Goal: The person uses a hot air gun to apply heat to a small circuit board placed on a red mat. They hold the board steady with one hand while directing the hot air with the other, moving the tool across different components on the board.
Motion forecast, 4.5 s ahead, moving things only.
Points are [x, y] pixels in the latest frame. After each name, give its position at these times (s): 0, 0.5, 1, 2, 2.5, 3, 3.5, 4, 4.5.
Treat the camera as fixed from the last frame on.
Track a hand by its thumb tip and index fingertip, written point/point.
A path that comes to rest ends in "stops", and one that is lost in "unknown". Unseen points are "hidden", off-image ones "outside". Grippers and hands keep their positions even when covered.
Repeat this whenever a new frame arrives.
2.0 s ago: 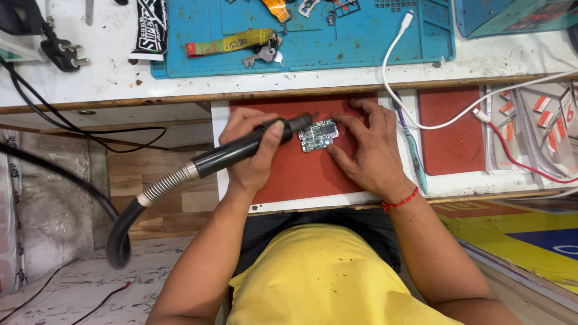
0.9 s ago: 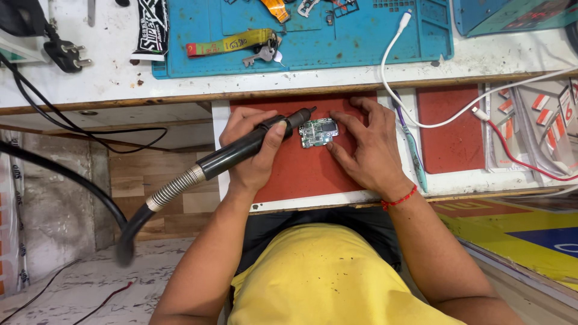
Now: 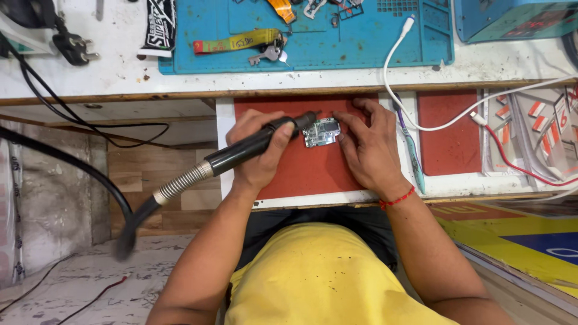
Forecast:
black hot air gun with hose: [253, 145] [250, 144] [256, 151] [264, 156] [259, 154] [258, 152] [255, 150] stops
left hand: [293, 131]/[285, 120] [291, 134]/[286, 122] [299, 141]/[293, 128] [307, 152]/[300, 135] [305, 151]/[298, 136] [305, 147]/[297, 134] [302, 142]/[294, 125] stops

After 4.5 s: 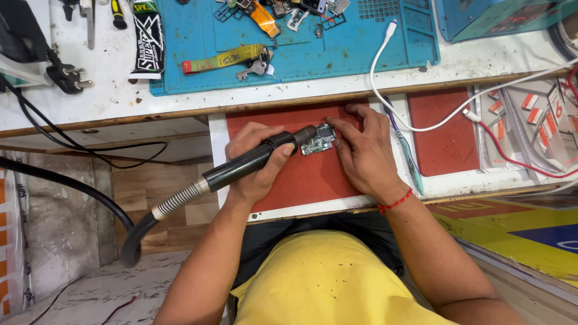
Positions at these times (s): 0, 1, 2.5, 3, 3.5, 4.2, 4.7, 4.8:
black hot air gun with hose: [250, 161] [257, 164] [245, 162] [237, 165] [247, 173] [243, 173] [232, 171] [232, 168]
small circuit board: [318, 139] [317, 140] [316, 149] stops
left hand: [293, 151]/[284, 133] [297, 153]/[289, 134] [275, 151]/[270, 138] [275, 148]/[268, 135] [289, 161]/[281, 145] [278, 160]/[279, 148] [268, 151]/[267, 141] [264, 149]/[267, 142]
right hand: [338, 141]/[329, 121] [337, 144]/[332, 122] [335, 155]/[331, 132] stops

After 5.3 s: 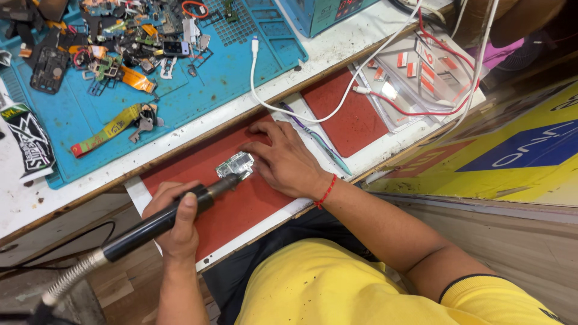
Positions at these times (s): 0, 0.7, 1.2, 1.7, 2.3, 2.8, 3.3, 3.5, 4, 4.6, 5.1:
black hot air gun with hose: [160, 224] [156, 213] [166, 210] [172, 207] [171, 207] [170, 205] [173, 211] [158, 210] [165, 209] [176, 205] [173, 205]
left hand: [188, 195]/[193, 183] [186, 181]/[189, 174] [199, 181]/[203, 172] [203, 179]/[201, 171] [203, 181]/[202, 175] [204, 178]/[203, 169] [201, 179]/[198, 172] [191, 178]/[192, 171] [194, 176]/[194, 170] [207, 179]/[204, 173] [208, 179]/[205, 172]
right hand: [256, 166]/[243, 149] [258, 159]/[242, 144] stops

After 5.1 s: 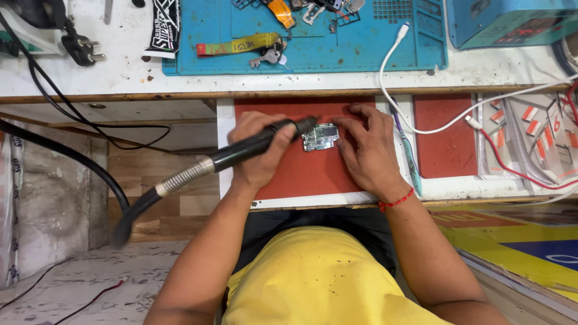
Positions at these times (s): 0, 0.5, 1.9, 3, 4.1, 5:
black hot air gun with hose: [253, 145] [253, 145] [248, 145] [248, 146] [257, 165] [254, 160]
right hand: [339, 141]/[333, 120] [338, 140]/[334, 120] [325, 149]/[334, 114] [338, 142]/[341, 111] [335, 143]/[339, 112] [336, 141]/[334, 116]

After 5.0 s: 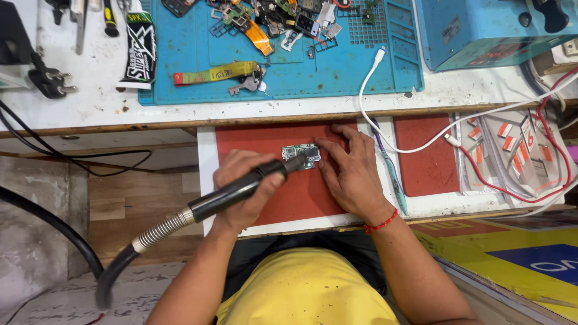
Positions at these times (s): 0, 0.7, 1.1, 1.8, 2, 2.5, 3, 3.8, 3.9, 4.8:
black hot air gun with hose: [238, 190] [240, 192] [225, 184] [221, 190] [227, 188] [226, 184] [233, 187] [246, 188] [235, 182] [237, 181]
left hand: [278, 173]/[269, 157] [282, 176]/[271, 159] [267, 165]/[259, 153] [264, 171]/[258, 159] [271, 170]/[261, 158] [270, 165]/[262, 153] [276, 169]/[266, 155] [287, 176]/[275, 156] [282, 169]/[270, 150] [282, 170]/[271, 151]
right hand: [321, 164]/[317, 140] [325, 160]/[316, 138] [309, 170]/[317, 137] [315, 164]/[318, 135] [319, 160]/[320, 132] [320, 161]/[327, 131] [322, 162]/[324, 134] [320, 166]/[320, 138] stops

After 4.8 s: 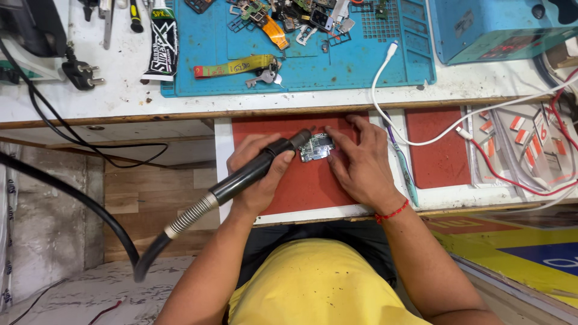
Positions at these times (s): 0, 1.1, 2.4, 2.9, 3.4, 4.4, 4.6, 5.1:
black hot air gun with hose: [253, 171] [252, 173] [240, 180] [243, 178] stops
left hand: [297, 160]/[285, 142] [294, 164]/[285, 148] [276, 162]/[271, 147] [283, 162]/[276, 151] [288, 161]/[281, 149] [288, 158]/[278, 144] [290, 158]/[279, 143] [285, 157]/[276, 145]
right hand: [332, 158]/[329, 129] [338, 153]/[332, 131] [369, 234]/[375, 217] [337, 159]/[340, 139] [322, 164]/[331, 129] [330, 163]/[327, 132] stops

